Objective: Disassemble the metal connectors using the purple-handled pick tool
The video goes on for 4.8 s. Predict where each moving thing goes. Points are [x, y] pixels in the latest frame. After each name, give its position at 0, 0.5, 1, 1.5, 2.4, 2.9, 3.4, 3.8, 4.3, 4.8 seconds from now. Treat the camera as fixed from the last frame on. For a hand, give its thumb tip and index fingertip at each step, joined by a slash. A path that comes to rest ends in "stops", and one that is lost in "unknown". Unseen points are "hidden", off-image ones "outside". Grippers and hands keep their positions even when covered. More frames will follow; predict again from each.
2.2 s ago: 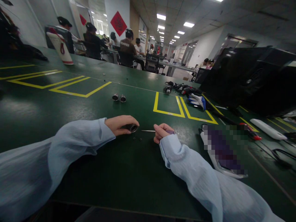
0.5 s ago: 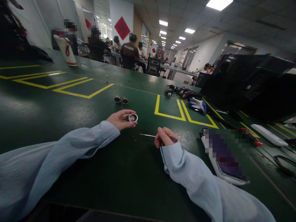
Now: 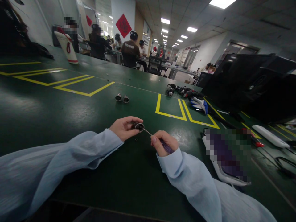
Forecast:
purple-handled pick tool: [157, 140] [152, 148] [151, 148] [153, 145] [154, 142] [152, 146] [150, 147] [150, 140] [149, 140] [152, 142]
round metal connector: [138, 127] [136, 129] [136, 130] [133, 123] [136, 126] [137, 129] [137, 130] [132, 120] [132, 121] [134, 123]
left hand: [140, 132]/[142, 122] [139, 130]/[139, 126] [138, 130]/[139, 127] [137, 123]/[135, 119] [137, 128]/[138, 122] [140, 132]/[140, 125] [139, 132]/[139, 126] [136, 122]/[134, 118] [134, 122]/[134, 117] [135, 125]/[135, 119]
right hand: [152, 137]/[152, 144] [145, 146]/[147, 152] [144, 149]/[146, 155] [147, 140]/[150, 149] [151, 141]/[150, 149] [144, 144]/[146, 150] [143, 147]/[145, 152] [146, 135]/[147, 146] [144, 135]/[146, 145] [147, 134]/[149, 146]

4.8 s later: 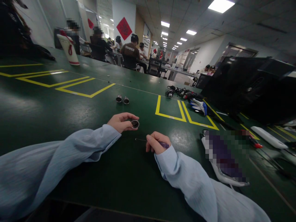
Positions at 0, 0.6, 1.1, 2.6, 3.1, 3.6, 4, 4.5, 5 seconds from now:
purple-handled pick tool: [152, 142] [153, 142] [151, 144] [151, 145] [152, 145] [151, 142] [153, 141] [154, 138] [157, 138]
round metal connector: [135, 124] [138, 129] [136, 129] [138, 130] [138, 129] [110, 96] [113, 98] stops
left hand: [135, 126]/[136, 120] [140, 131]/[141, 125] [139, 129]/[140, 126] [137, 133]/[142, 127] [138, 129]/[141, 125] [112, 98]/[112, 88] [121, 105]/[120, 90] [139, 118]/[143, 113] [136, 107]/[136, 107]
right hand: [147, 135]/[149, 147] [145, 139]/[144, 145] [144, 142]/[144, 147] [144, 143]/[144, 148] [145, 144]/[145, 150] [144, 140]/[144, 147] [147, 139]/[147, 146] [149, 136]/[148, 142] [152, 134]/[149, 141]

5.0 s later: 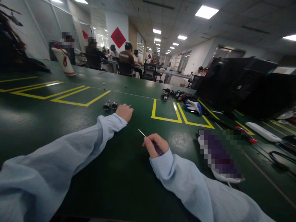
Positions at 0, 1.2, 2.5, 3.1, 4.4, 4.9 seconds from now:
left hand: [132, 113]/[131, 113] [141, 136]/[137, 134] [141, 135]/[138, 137] stops
right hand: [145, 139]/[144, 145] [151, 139]/[150, 146] [147, 134]/[146, 142] stops

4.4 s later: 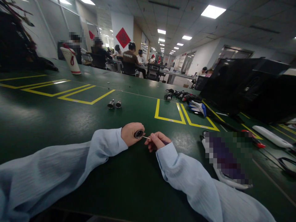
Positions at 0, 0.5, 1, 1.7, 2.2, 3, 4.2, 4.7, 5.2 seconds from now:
round metal connector: [139, 134] [138, 133] [138, 135] [138, 138] [138, 137] [137, 135] [138, 136] [137, 135] [133, 129]
left hand: [145, 133]/[141, 136] [145, 134]/[141, 136] [146, 137]/[142, 138] [146, 141]/[143, 141] [146, 140]/[142, 140] [146, 137]/[142, 138] [147, 140]/[143, 140] [147, 140]/[143, 139] [147, 133]/[142, 131]
right hand: [151, 134]/[150, 141] [152, 133]/[151, 140] [154, 133]/[152, 140] [152, 136]/[150, 145] [153, 133]/[152, 142] [155, 132]/[153, 140] [155, 131]/[154, 140] [156, 132]/[154, 140] [158, 134]/[154, 140]

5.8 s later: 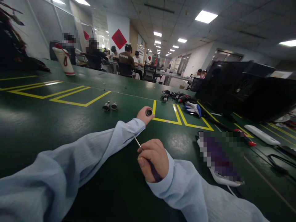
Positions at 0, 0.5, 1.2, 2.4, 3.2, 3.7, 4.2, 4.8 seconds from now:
purple-handled pick tool: [147, 157] [147, 157] [150, 149] [154, 136] [151, 142] [151, 141] [151, 142] [150, 139]
round metal connector: [106, 107] [106, 107] hidden [122, 127] [135, 131] [135, 134] stops
round metal connector: [148, 112] [169, 117] [164, 118] stops
left hand: [154, 116]/[152, 111] [171, 121]/[172, 117] [122, 109]/[118, 99] [129, 133]/[126, 126] [143, 135]/[137, 134] [142, 137]/[137, 138] stops
right hand: [140, 159]/[139, 161] [143, 161]/[141, 161] [145, 150]/[144, 151] [154, 131]/[152, 137] [151, 136]/[149, 143] [147, 135]/[145, 143] [147, 135]/[145, 142] [148, 134]/[147, 141]

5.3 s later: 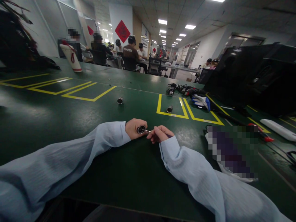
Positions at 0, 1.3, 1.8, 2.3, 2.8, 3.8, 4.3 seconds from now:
right hand: [154, 126]/[153, 135] [154, 127]/[154, 135] [153, 129]/[153, 137] [152, 129]/[152, 138] [153, 129]/[153, 137] [151, 133]/[151, 141] [153, 131]/[152, 139]

